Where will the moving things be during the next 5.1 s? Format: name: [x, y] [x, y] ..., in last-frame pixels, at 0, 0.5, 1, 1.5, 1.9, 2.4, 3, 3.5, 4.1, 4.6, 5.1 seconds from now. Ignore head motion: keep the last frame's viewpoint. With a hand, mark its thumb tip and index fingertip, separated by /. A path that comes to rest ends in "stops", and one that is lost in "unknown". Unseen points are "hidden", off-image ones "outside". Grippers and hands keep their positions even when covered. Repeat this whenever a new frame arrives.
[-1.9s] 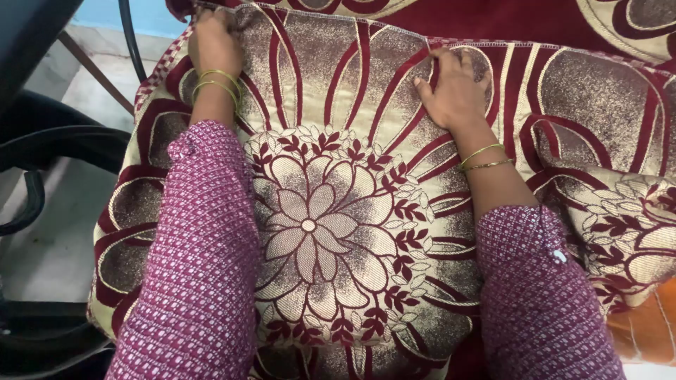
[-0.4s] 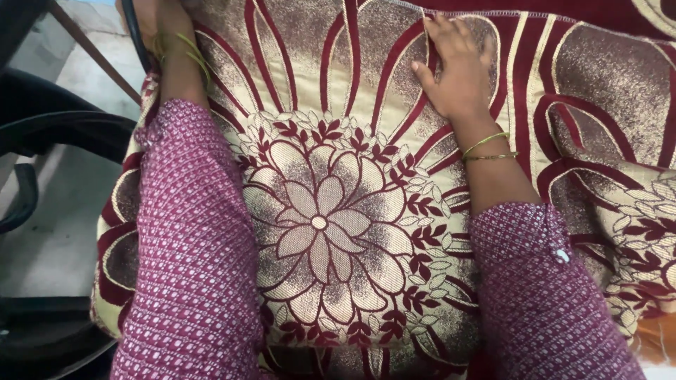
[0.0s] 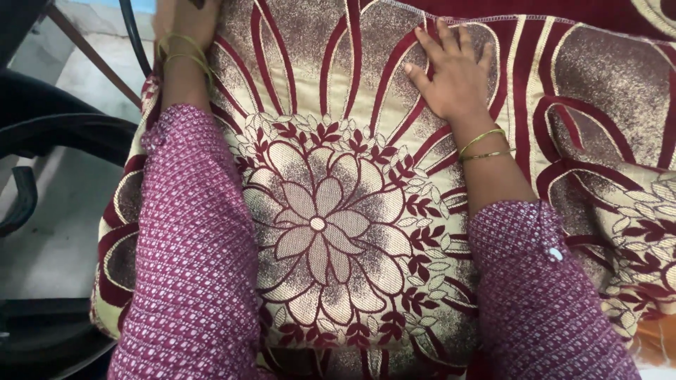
maroon and gold floral sofa seat cover: [417, 195] [452, 247] [487, 378] outside outside outside outside outside outside outside outside
left hand: outside/[196, 5] [264, 114]/[236, 56] [155, 285]/[124, 260] outside outside outside outside outside outside outside outside
right hand: [404, 64]/[418, 31] [420, 158]/[458, 101] [460, 338]/[501, 262] outside/[502, 303] outside/[489, 363] outside outside outside outside outside outside

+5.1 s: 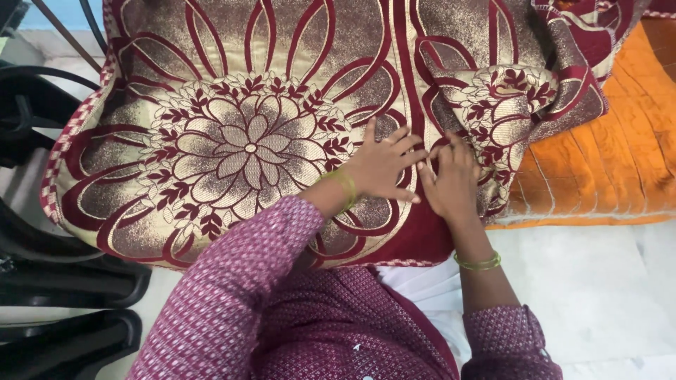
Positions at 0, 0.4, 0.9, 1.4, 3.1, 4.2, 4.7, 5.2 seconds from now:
maroon and gold floral sofa seat cover: [343, 137] [345, 133] [398, 132] [438, 146] [492, 95] [422, 127] [362, 117] [308, 119]
left hand: [419, 205]/[424, 150] [438, 188]/[448, 135] [472, 174]/[480, 128] [498, 193]/[504, 149] [543, 108]/[533, 84] [478, 132]/[468, 120] [392, 116]/[383, 116] [336, 103]/[334, 98]
right hand: [423, 164]/[435, 158] [464, 163]/[479, 151] [547, 138]/[554, 136] [567, 157]/[572, 154] [592, 274]/[606, 274] [591, 79]/[587, 75] [539, 35]/[549, 23] [365, 115]/[364, 87]

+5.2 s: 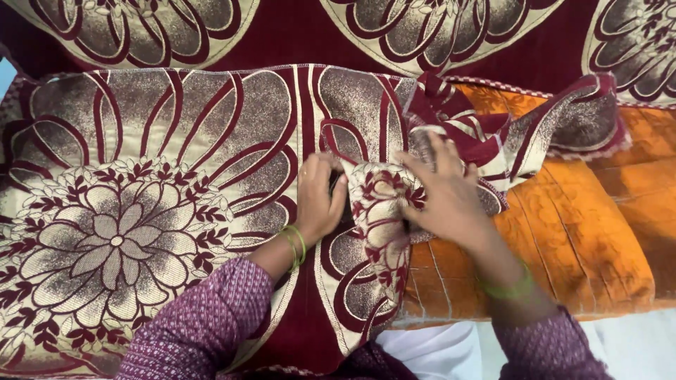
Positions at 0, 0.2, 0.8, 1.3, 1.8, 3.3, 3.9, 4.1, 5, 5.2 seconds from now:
maroon and gold floral sofa seat cover: [290, 206] [264, 201] [256, 198] [257, 197] [252, 198] [258, 200] stops
left hand: [346, 174]/[343, 164] [342, 147]/[336, 131] [339, 154]/[325, 123] [308, 129]/[313, 138] [320, 142]/[302, 149] [289, 124]/[286, 140] [285, 121]/[286, 140] stops
right hand: [405, 201]/[405, 146] [358, 162]/[345, 145] [347, 142]/[367, 112] [339, 153]/[355, 105] [353, 124]/[361, 100] [336, 188]/[322, 137] [393, 109]/[383, 110] [371, 127]/[371, 129] [323, 158]/[322, 156] [339, 158]/[340, 160]

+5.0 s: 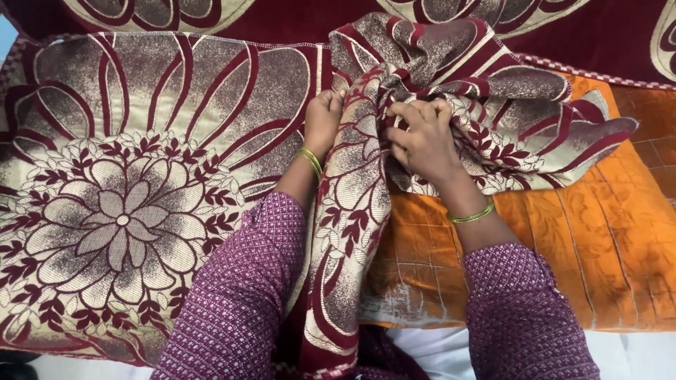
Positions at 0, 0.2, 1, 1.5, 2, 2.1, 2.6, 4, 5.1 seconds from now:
left hand: [342, 91]/[341, 114] [339, 93]/[336, 113] [371, 116]/[375, 118] [392, 130]/[395, 113] [382, 141]/[390, 111] [393, 133]/[383, 97] [388, 147]/[373, 106] [379, 103]/[353, 56] [336, 181]/[383, 154]
right hand: [393, 141]/[392, 139] [416, 142]/[417, 145] [489, 146]/[472, 144] [457, 147]/[489, 164] [412, 127]/[434, 142] [434, 132]/[456, 147] [387, 102]/[402, 75] [410, 87]/[408, 72] [386, 291]/[353, 242]

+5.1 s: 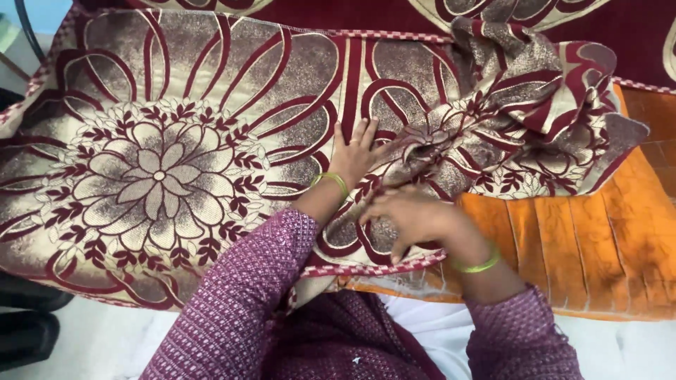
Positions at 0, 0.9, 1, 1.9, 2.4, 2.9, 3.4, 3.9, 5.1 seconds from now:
maroon and gold floral sofa seat cover: [338, 158] [332, 162] [331, 161] [330, 171] [331, 171] [334, 170] stops
left hand: [349, 161]/[395, 138] [370, 157]/[370, 156] [376, 163]/[381, 160] [408, 234]/[419, 171] [400, 209]/[402, 168] [396, 128]/[393, 84] [386, 69]/[372, 40] [309, 47]/[301, 37] [427, 111]/[423, 105]
right hand: [392, 259]/[364, 213] [391, 227]/[384, 227] [400, 230]/[391, 232] [419, 245]/[438, 225] [401, 180]/[416, 166] [388, 159]/[409, 124] [385, 141]/[416, 107] [387, 141]/[416, 107] [416, 126]/[418, 123]

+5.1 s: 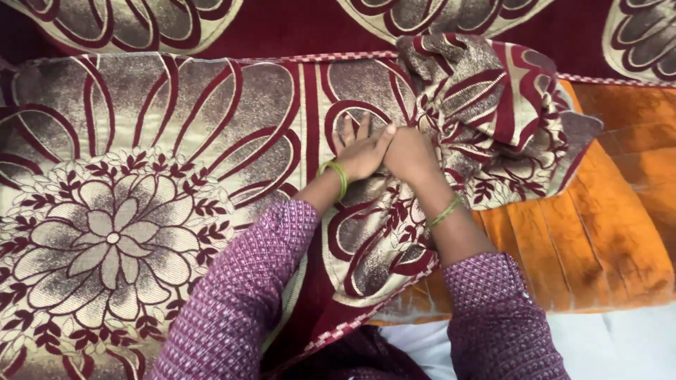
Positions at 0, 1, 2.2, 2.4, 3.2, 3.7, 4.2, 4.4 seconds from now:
left hand: [396, 132]/[392, 123] [407, 168]/[404, 153] [416, 206]/[467, 200] [429, 216]/[456, 193] [444, 205]/[432, 158] [404, 181]/[447, 162] [448, 219]/[434, 162] [448, 214]/[435, 155]
right hand: [387, 146]/[389, 141] [441, 175]/[456, 143] [567, 147]/[598, 124] [434, 157]/[451, 126] [447, 113]/[467, 104] [421, 76]/[442, 58] [428, 189]/[428, 161] [455, 291]/[429, 247]

